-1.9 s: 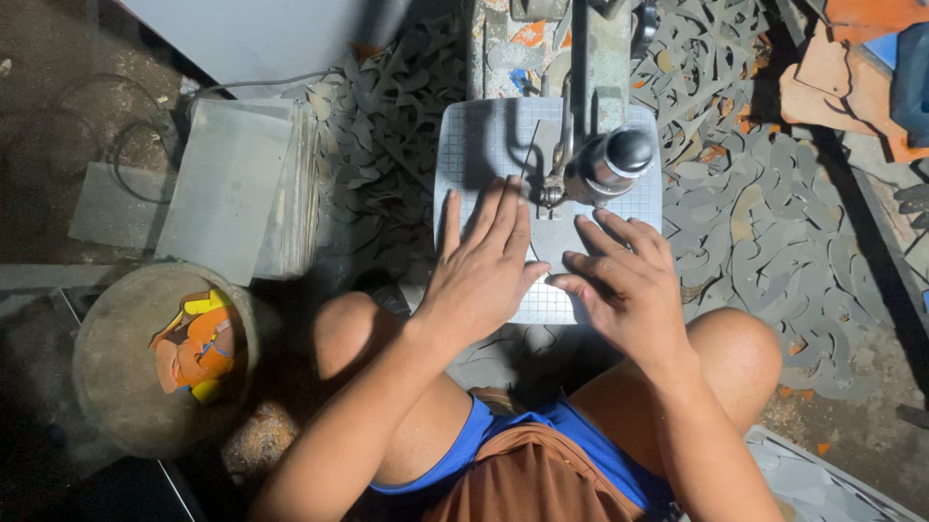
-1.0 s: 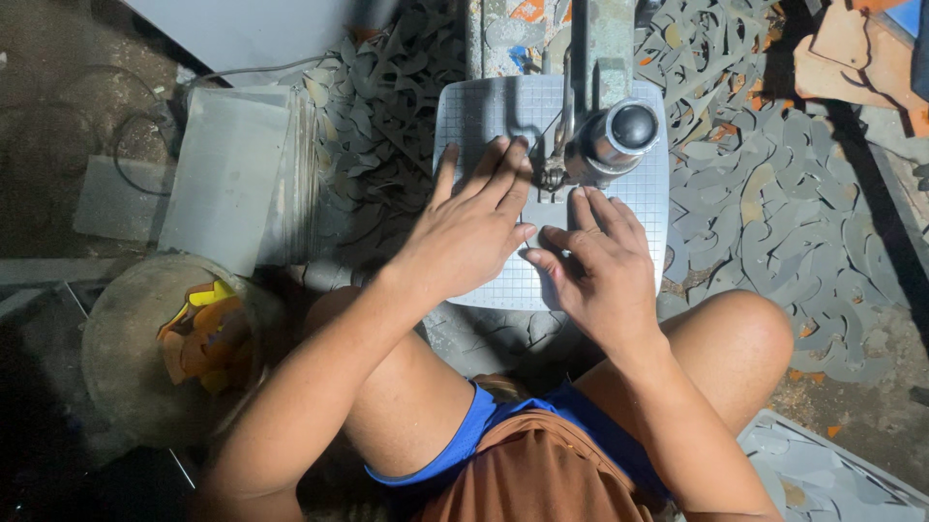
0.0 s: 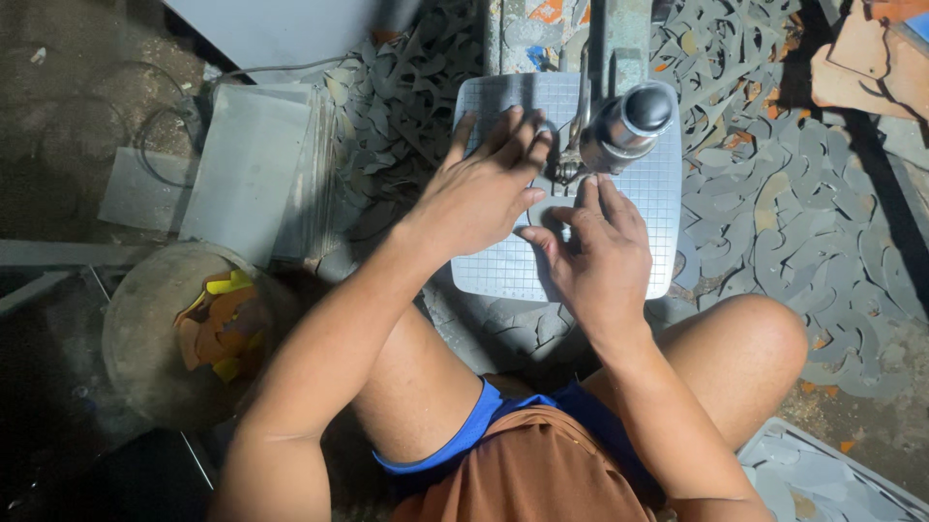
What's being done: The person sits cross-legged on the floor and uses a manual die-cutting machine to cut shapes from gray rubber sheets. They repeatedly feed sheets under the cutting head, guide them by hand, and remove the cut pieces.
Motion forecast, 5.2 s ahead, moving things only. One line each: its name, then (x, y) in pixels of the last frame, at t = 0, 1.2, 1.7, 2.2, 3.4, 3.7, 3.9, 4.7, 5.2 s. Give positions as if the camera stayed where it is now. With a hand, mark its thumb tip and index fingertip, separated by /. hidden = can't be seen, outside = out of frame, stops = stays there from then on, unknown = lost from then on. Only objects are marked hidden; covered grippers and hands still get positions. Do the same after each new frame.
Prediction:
curved gray rubber piece: (560, 200) (564, 191) (563, 190) (564, 178) (743, 125) (786, 112) hidden hidden hidden
left hand: (538, 193)/(543, 139) (549, 222)/(523, 181) (544, 210)/(523, 171) (540, 195)/(523, 157) (531, 144)/(533, 109) (500, 179)/(492, 135) (483, 202)/(471, 172) (444, 262)/(432, 230) (412, 307)/(398, 271)
right hand: (526, 237)/(560, 211) (583, 208)/(588, 178) (581, 205)/(586, 178) (580, 202)/(590, 173) (642, 168)/(640, 114) (790, 185)/(854, 161) (666, 306)/(702, 297) (515, 320)/(523, 295) (530, 305)/(530, 301)

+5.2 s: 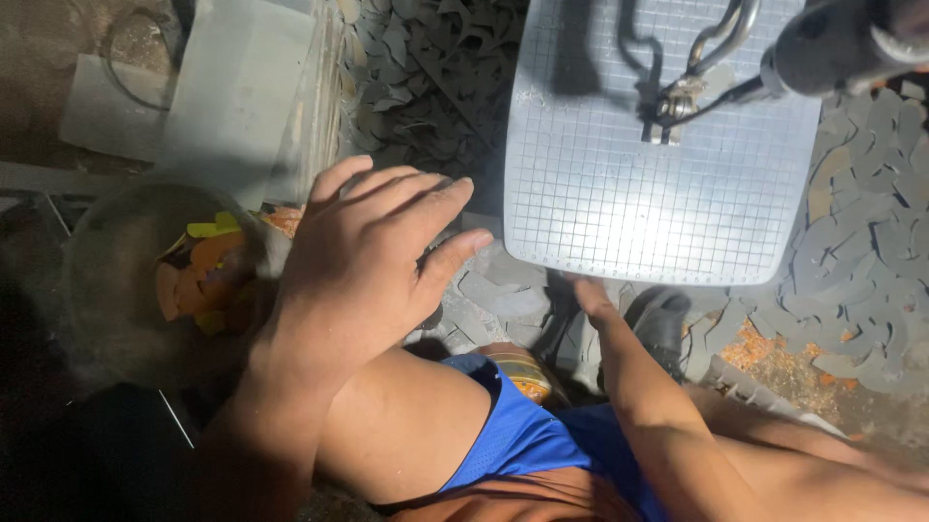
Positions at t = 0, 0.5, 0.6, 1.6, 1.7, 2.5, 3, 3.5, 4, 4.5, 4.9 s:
curved gray rubber piece: hidden hidden hidden hidden hidden (561, 258) (630, 388) (821, 270) (737, 165) (718, 138) (711, 128)
left hand: (482, 238)/(464, 187) (466, 276)/(446, 224) (465, 283)/(447, 231) (445, 331)/(435, 272) (446, 328)/(437, 271) (421, 264)/(411, 217) (487, 238)/(483, 193) (673, 338)/(644, 316) (658, 243)/(628, 207) (649, 188)/(642, 162) (651, 176)/(641, 147)
right hand: (564, 262)/(561, 258) (566, 273)/(578, 275) (555, 256)/(568, 257) (517, 259)/(533, 259) (509, 252)/(524, 253) (563, 290)/(582, 271) (680, 402)/(658, 374) (833, 292)/(873, 258) (778, 213)/(786, 134) (757, 169)/(768, 103) (759, 158)/(770, 93)

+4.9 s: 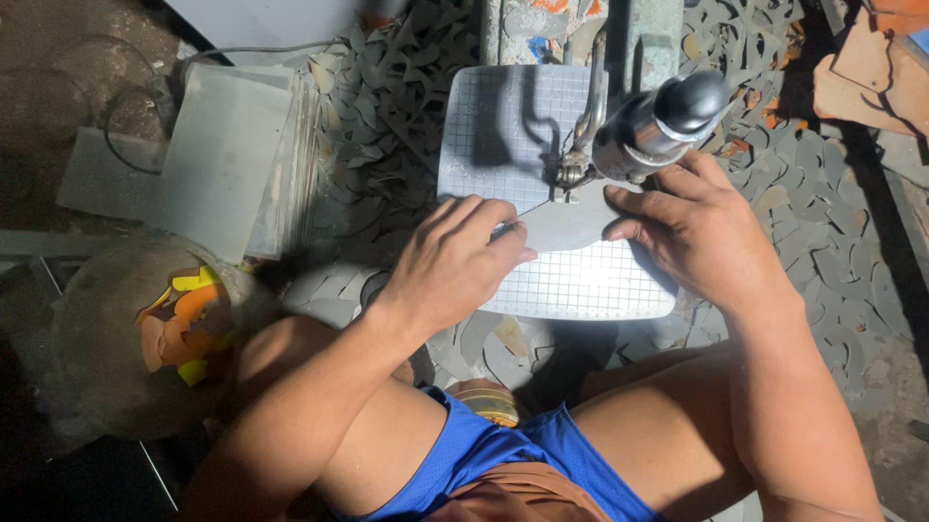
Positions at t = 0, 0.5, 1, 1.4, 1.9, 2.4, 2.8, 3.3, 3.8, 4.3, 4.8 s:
curved gray rubber piece: (570, 220) (566, 221) (561, 211) (561, 207) (561, 203) (576, 221) (572, 223) (573, 222) (570, 216) stops
left hand: (528, 259)/(517, 238) (514, 246)/(515, 230) (500, 210)/(507, 203) (503, 195)/(504, 183) (499, 169)/(509, 163) (559, 272)/(532, 217) (575, 273)/(538, 215) (572, 258)/(536, 196) (557, 232)/(537, 171) (550, 219)/(544, 163) (547, 208)/(549, 153)
right hand: (616, 239)/(612, 193) (612, 243)/(609, 199) (588, 239)/(611, 199) (580, 242)/(610, 207) (563, 236)/(604, 212) (621, 270)/(621, 227) (629, 276)/(615, 250) (594, 284)/(602, 250) (561, 272)/(584, 249) (549, 266)/(575, 246) (540, 257)/(568, 240)

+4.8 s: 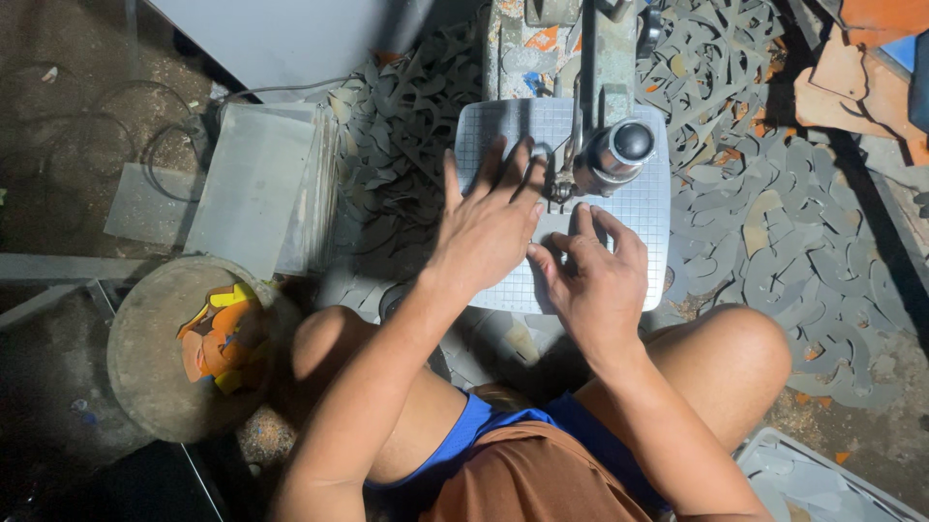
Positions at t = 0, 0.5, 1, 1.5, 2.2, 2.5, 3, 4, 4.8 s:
curved gray rubber piece: (556, 210) (562, 216) (563, 220) (563, 215) (565, 204) (566, 198) (566, 191) hidden hidden
left hand: (538, 210)/(537, 160) (560, 256)/(534, 218) (557, 252)/(534, 218) (545, 241)/(533, 205) (541, 225)/(538, 190) (539, 219)/(538, 187) (536, 206)/(536, 177) (507, 171)/(509, 128) (407, 202)/(403, 186)
right hand: (533, 254)/(558, 238) (620, 195)/(654, 156) (578, 244)/(589, 203) (587, 228)/(588, 199) (589, 221)/(592, 199) (590, 220)/(595, 199) (592, 217)/(597, 196) (653, 160)/(650, 110) (482, 323)/(490, 309)

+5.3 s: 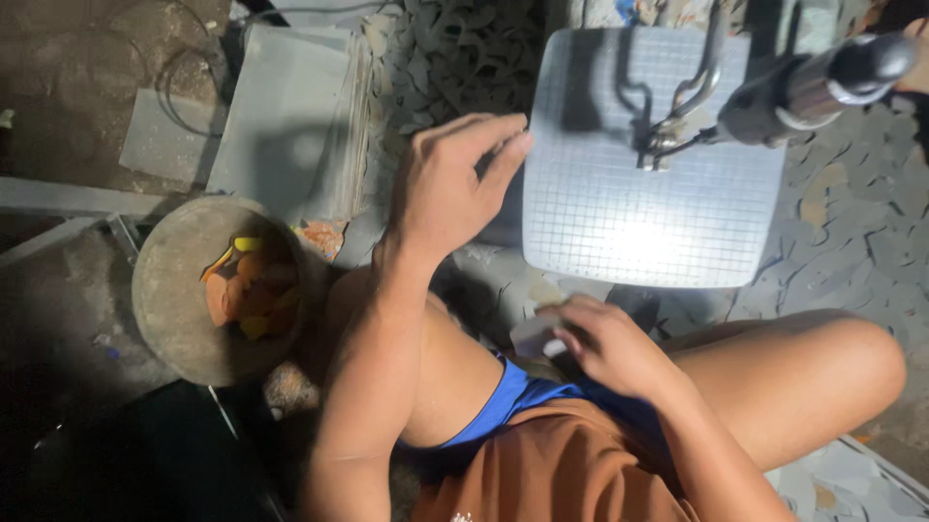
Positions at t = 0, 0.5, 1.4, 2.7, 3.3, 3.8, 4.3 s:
curved gray rubber piece: (537, 335) (623, 240) (634, 190) (646, 185) (661, 188) (647, 197) (640, 191)
left hand: (528, 137)/(522, 117) (625, 232)/(598, 136) (597, 208)/(601, 166) (622, 210)/(615, 175) (646, 222)/(634, 205) (590, 237)/(604, 206) (604, 240)/(607, 215)
right hand: (563, 334)/(544, 312) (662, 280)/(695, 246) (677, 244)/(685, 210) (712, 202)/(716, 173) (732, 159)/(733, 150) (674, 232)/(686, 196) (661, 211)/(681, 179)

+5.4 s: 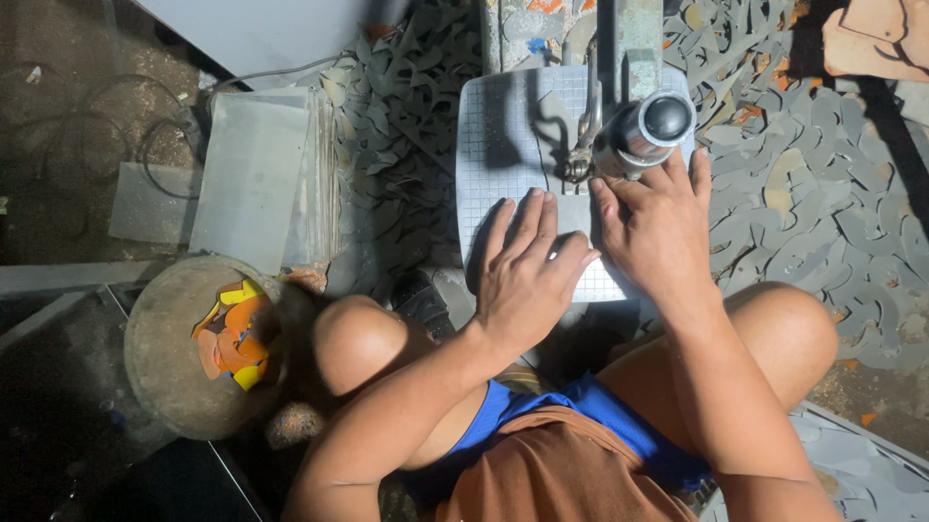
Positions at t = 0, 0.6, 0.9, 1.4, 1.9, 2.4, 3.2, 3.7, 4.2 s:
curved gray rubber piece: (570, 196) (570, 182) (568, 180) (563, 171) (557, 160) (543, 153) (530, 146) (527, 145) (522, 137)
left hand: (596, 256)/(574, 243) (596, 249)/(584, 229) (560, 274)/(545, 223) (563, 267)/(550, 230) (560, 262)/(550, 233) (559, 258)/(553, 220) (561, 251)/(551, 208) (557, 246)/(548, 194) (551, 233)/(541, 178)
right hand: (598, 194)/(602, 180) (604, 219)/(606, 194) (563, 256)/(591, 229) (582, 239)/(600, 214) (592, 227)/(597, 200) (598, 215)/(601, 198) (600, 195)/(610, 184) (597, 190)/(595, 167) (605, 177)/(600, 163)

